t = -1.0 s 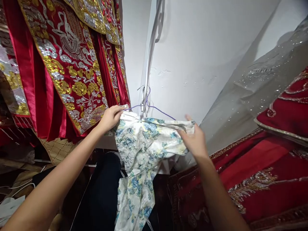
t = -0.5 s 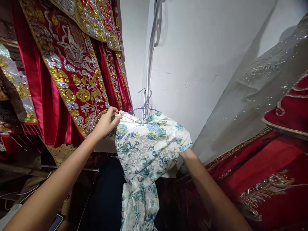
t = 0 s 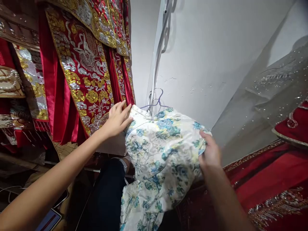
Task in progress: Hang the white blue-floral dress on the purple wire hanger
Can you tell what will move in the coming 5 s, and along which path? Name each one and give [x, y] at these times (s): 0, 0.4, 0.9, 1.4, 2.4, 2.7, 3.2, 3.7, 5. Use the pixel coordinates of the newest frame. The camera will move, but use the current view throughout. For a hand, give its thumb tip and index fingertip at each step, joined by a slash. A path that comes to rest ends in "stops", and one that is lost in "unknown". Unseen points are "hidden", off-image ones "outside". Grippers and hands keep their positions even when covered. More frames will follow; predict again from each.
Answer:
white blue-floral dress: [154, 164] [151, 161] [138, 180] [140, 190] [139, 169] [137, 168] [133, 171] [134, 171] [138, 164]
purple wire hanger: [156, 107] [161, 108] [125, 135] [133, 143] [147, 118] stops
left hand: [132, 118]/[133, 105] [135, 128]/[136, 109] [134, 154]/[136, 147] [131, 147]/[128, 166] [129, 169]/[127, 161] [122, 171]/[122, 168] [129, 176]/[124, 169] [120, 175]/[110, 169] [144, 182]/[145, 184]
right hand: [198, 133]/[192, 129] [195, 147]/[199, 132] outside/[121, 215] [135, 159]/[139, 138] [162, 133]/[168, 116] [165, 128]/[172, 121] [155, 158]/[154, 159] [144, 168]/[146, 181] [154, 120]/[151, 123]

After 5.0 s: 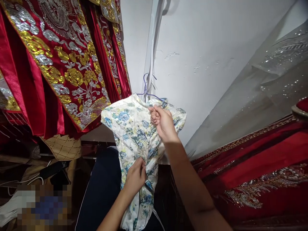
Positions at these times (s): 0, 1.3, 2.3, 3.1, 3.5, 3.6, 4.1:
white blue-floral dress: [139, 153] [137, 157] [141, 198] [134, 160] [137, 164] stops
purple wire hanger: [146, 99] [146, 99] [146, 99] [146, 99] [146, 99] [146, 99] [154, 105]
left hand: [144, 168]/[145, 170] [108, 143]/[109, 148] [141, 155]/[146, 146] [122, 149]/[118, 153] [108, 135]/[105, 140] [108, 132]/[107, 135] [110, 117]/[111, 112]
right hand: [155, 104]/[151, 108] [146, 153]/[144, 164] unknown

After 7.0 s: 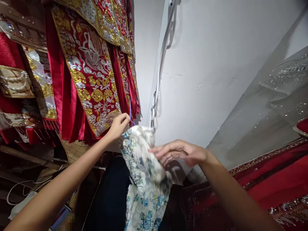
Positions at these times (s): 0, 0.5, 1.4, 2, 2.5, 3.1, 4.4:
white blue-floral dress: [145, 176] [151, 193] [146, 158] [149, 156] [141, 167] [145, 169] [148, 168]
purple wire hanger: [132, 120] [139, 130] [174, 114] [164, 112] [155, 120] stops
left hand: [131, 118]/[129, 124] [141, 135]/[145, 142] [111, 122]/[116, 128] [136, 153]/[138, 147] [125, 172]/[126, 169] [144, 187]/[141, 179] [147, 186]/[149, 190]
right hand: [177, 154]/[155, 150] [140, 154]/[143, 128] [180, 128]/[186, 111] [167, 125]/[179, 109] [162, 153]/[168, 135] [146, 177]/[151, 182] [158, 175]/[158, 181]

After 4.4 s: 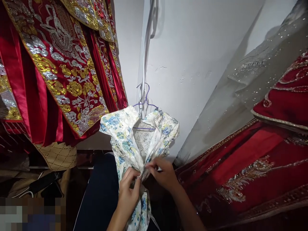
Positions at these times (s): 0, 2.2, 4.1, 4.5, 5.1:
white blue-floral dress: [139, 160] [140, 195] [150, 159] [146, 159] [148, 169]
purple wire hanger: [144, 114] [144, 114] [145, 107] [145, 107] [136, 110]
left hand: [139, 177]/[140, 180] [145, 154]/[147, 156] [124, 111]/[119, 111] [114, 117]/[114, 118] [140, 116]/[137, 114]
right hand: [148, 165]/[149, 170] [150, 158]/[137, 159] unknown

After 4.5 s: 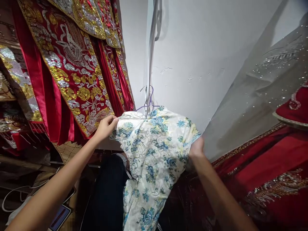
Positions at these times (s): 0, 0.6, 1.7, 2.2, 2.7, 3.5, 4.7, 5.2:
white blue-floral dress: [150, 162] [149, 173] [132, 148] [141, 162] [134, 160] [140, 155] [142, 148] [143, 147]
purple wire hanger: [149, 109] [139, 112] [136, 100] [136, 110] stops
left hand: [119, 119]/[120, 120] [143, 119]/[141, 116] unknown
right hand: [197, 122]/[184, 121] [178, 201]/[165, 162] [153, 115]/[151, 105] [147, 134]/[140, 132] [136, 163]/[137, 171] [142, 152]/[140, 161] [147, 120]/[143, 126] [147, 118]/[143, 125]

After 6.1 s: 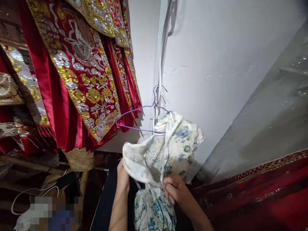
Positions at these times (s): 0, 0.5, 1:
white blue-floral dress: [156, 168] [166, 184] [164, 176]
left hand: [133, 158]/[131, 155] [166, 167]/[169, 165] [152, 168]/[145, 171]
right hand: [160, 185]/[168, 200] [169, 167]/[155, 159] [178, 148]/[173, 137]

